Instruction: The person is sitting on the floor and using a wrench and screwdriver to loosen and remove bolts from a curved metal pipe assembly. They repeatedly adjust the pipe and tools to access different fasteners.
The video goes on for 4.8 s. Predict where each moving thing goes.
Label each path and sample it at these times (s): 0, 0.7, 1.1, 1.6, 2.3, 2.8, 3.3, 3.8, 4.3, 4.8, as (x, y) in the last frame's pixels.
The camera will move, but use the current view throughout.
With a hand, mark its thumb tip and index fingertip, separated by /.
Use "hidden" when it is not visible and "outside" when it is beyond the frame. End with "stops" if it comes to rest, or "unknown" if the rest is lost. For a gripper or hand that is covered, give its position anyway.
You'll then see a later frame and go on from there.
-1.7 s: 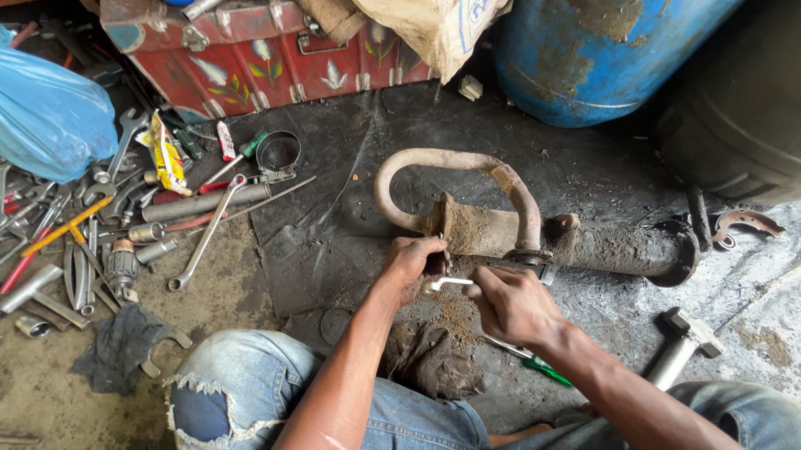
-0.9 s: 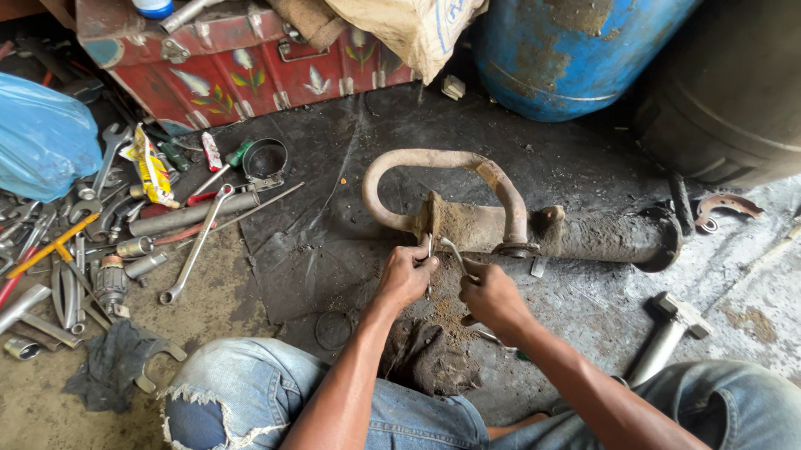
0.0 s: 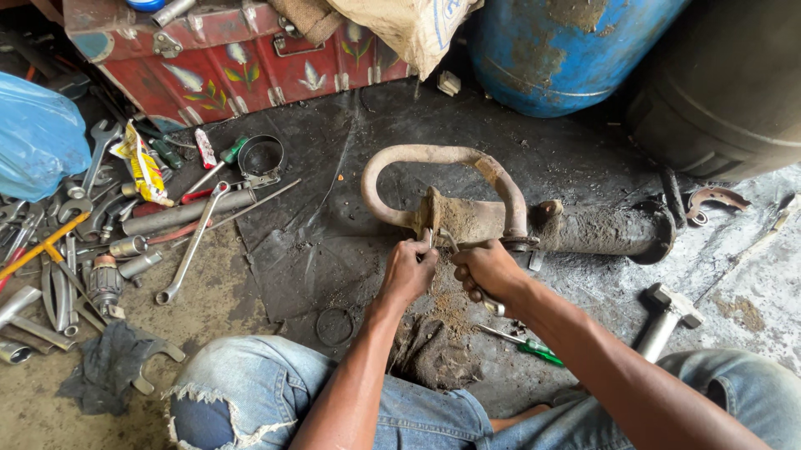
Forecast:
silver offset ring wrench: (476, 281) (479, 264) (479, 262) (463, 270) (438, 288) (457, 277) (474, 253) (478, 261) (467, 211) (464, 237)
left hand: (431, 253)/(433, 263) (432, 241)/(440, 254) (434, 245)/(435, 263) (425, 245)/(433, 252) (424, 245)/(430, 256) (430, 251)/(425, 264) (419, 255)/(420, 263) (416, 261)/(423, 265) (425, 262)/(426, 266) (423, 259)/(429, 266)
right hand: (458, 256)/(454, 270) (454, 244)/(444, 258) (457, 244)/(446, 249) (445, 250)/(435, 260) (434, 294)/(445, 263) (444, 271)/(452, 248) (458, 236)/(442, 243) (451, 240)/(444, 258) (447, 221)/(442, 233) (449, 233)/(446, 244)

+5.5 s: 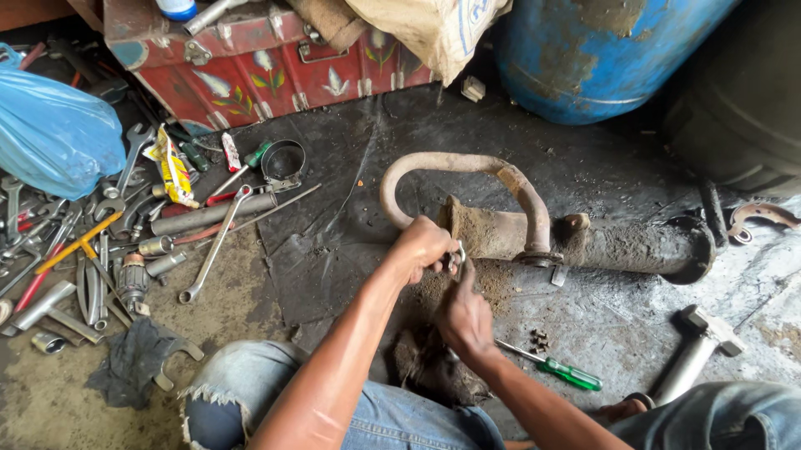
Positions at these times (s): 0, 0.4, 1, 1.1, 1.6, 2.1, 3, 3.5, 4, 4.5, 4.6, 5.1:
silver offset ring wrench: (459, 294) (496, 280) (492, 225) (496, 232) (484, 281) (454, 295) (502, 209) (500, 191) (504, 239) (445, 294) (448, 292) (500, 257)
left hand: (452, 245)/(454, 257) (445, 262)/(444, 251) (444, 261)/(442, 266) (444, 261)/(441, 266) (451, 252)/(454, 261) (449, 245)/(453, 249) (438, 262)/(443, 262) (430, 261)/(434, 269) (436, 259)/(440, 263) (447, 247)/(452, 253) (447, 249)/(448, 260) (441, 259)/(447, 251)
right hand: (457, 295)/(480, 260) (476, 260)/(464, 244) (470, 227)/(468, 235) (471, 231)/(471, 239) (470, 254)/(464, 258) (451, 274)/(465, 269) (472, 219)/(464, 236) (473, 214)/(473, 219) (471, 234)/(468, 246) (434, 279)/(455, 270) (440, 278)/(459, 261) (471, 249)/(479, 261)

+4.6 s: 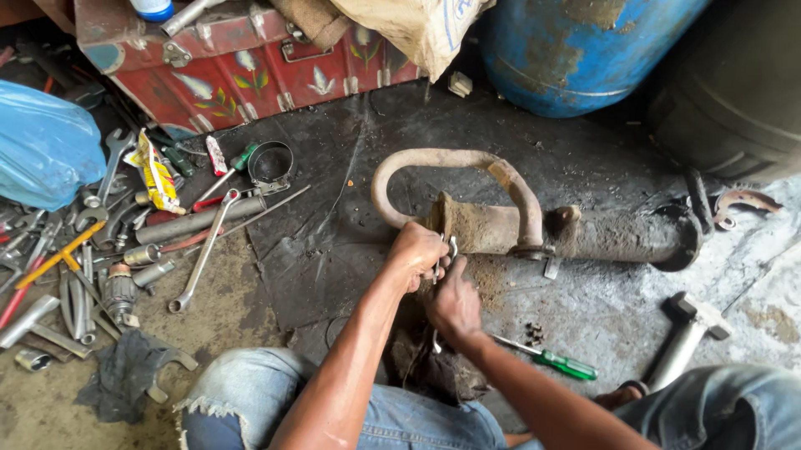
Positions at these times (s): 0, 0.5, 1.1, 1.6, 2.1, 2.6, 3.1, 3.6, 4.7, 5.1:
silver offset ring wrench: (443, 294) (494, 258) (497, 201) (492, 216) (446, 303) (463, 309) (509, 245) (502, 211) (457, 291) (458, 312)
small metal spanner: (437, 267) (440, 252) (440, 249) (444, 255) (431, 286) (439, 272) (443, 260) (444, 256) (446, 272) (446, 276)
left hand: (442, 251)/(443, 261) (435, 261)/(441, 253) (436, 258)/(440, 260) (438, 266)/(446, 272) (434, 263)/(439, 270) (446, 261)/(447, 268) (435, 268)/(443, 259) (439, 258)/(442, 253) stops
right hand: (435, 280)/(454, 262) (465, 251)/(473, 262) (463, 223)/(465, 241) (460, 229)/(460, 244) (439, 290)/(458, 281) (462, 279)/(474, 262) (471, 250)/(468, 258) (465, 236)/(466, 251) (456, 293)/(464, 284) (448, 282)/(467, 264)

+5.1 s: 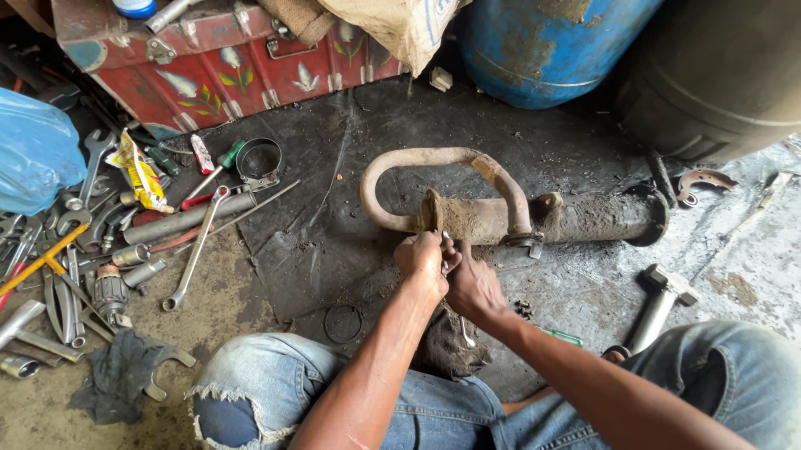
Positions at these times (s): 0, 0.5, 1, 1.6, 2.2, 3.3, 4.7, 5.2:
silver offset ring wrench: (456, 294) (466, 292) (495, 221) (494, 198) (484, 169) (451, 289) (487, 188) (485, 180)
small metal spanner: (443, 260) (447, 257) (434, 246) stops
right hand: (444, 266)/(461, 248) (457, 264)/(466, 256) (461, 229)/(467, 239) (461, 225)/(461, 238) (460, 208)/(464, 220) (436, 278)/(460, 255) (461, 220)/(462, 233) (458, 215)/(461, 231)

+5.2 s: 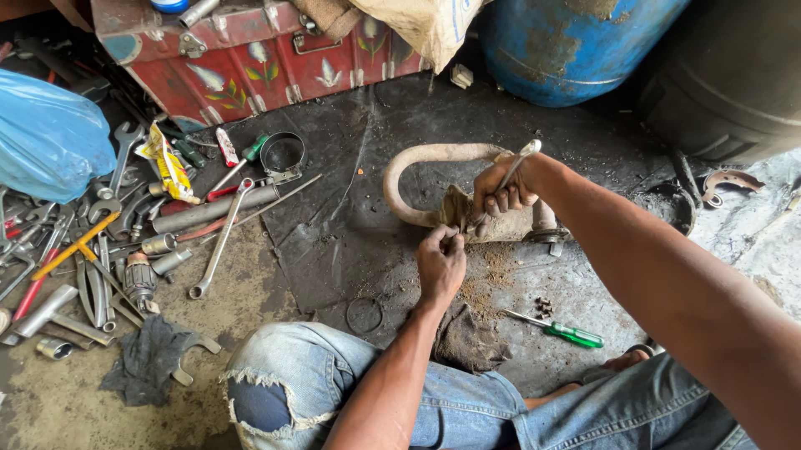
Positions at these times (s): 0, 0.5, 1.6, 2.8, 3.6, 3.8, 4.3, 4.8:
silver offset ring wrench: (506, 179) (471, 297) (505, 198) (482, 295) (502, 198) (501, 184) (487, 196) (471, 286)
small metal spanner: (454, 240) (457, 240) (453, 243) (457, 251) (450, 254) (452, 247) (451, 258) (451, 235)
left hand: (457, 232)/(463, 241) (456, 218)/(453, 220) (453, 249)/(452, 235) (463, 232)/(461, 228) (448, 250)/(451, 237) (448, 252)/(450, 237) (448, 244)/(454, 241) (450, 219)/(450, 218)
right hand: (477, 214)/(480, 230) (462, 272)/(479, 256) (478, 225)/(479, 237) (482, 268)/(490, 253) (473, 222)/(477, 238) (474, 213)/(480, 223) (467, 217)/(464, 226) (471, 273)/(475, 257)

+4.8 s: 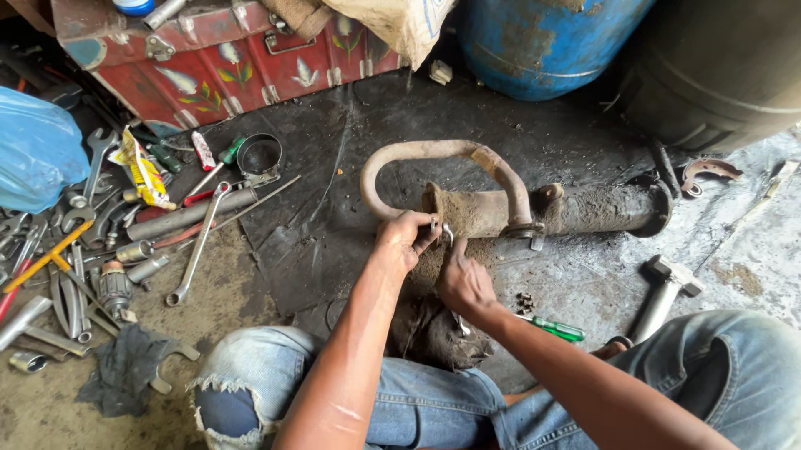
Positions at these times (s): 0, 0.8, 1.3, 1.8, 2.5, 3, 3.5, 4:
silver offset ring wrench: (456, 281) (491, 226) (485, 192) (481, 174) (454, 288) (449, 271) (461, 273) (461, 270)
small metal spanner: (433, 231) (431, 258) (432, 256) (433, 249) (429, 237) (431, 248) stops
left hand: (432, 215)/(431, 214) (439, 237)/(434, 227) (436, 238)/(434, 231) (436, 239)/(436, 231) (431, 221)/(428, 221) (436, 228)/(437, 226) stops
right hand: (455, 268)/(458, 252) (465, 232)/(470, 239) (458, 214)/(459, 230) (456, 208)/(462, 221) (460, 261)/(467, 244) (450, 220)/(446, 230) stops

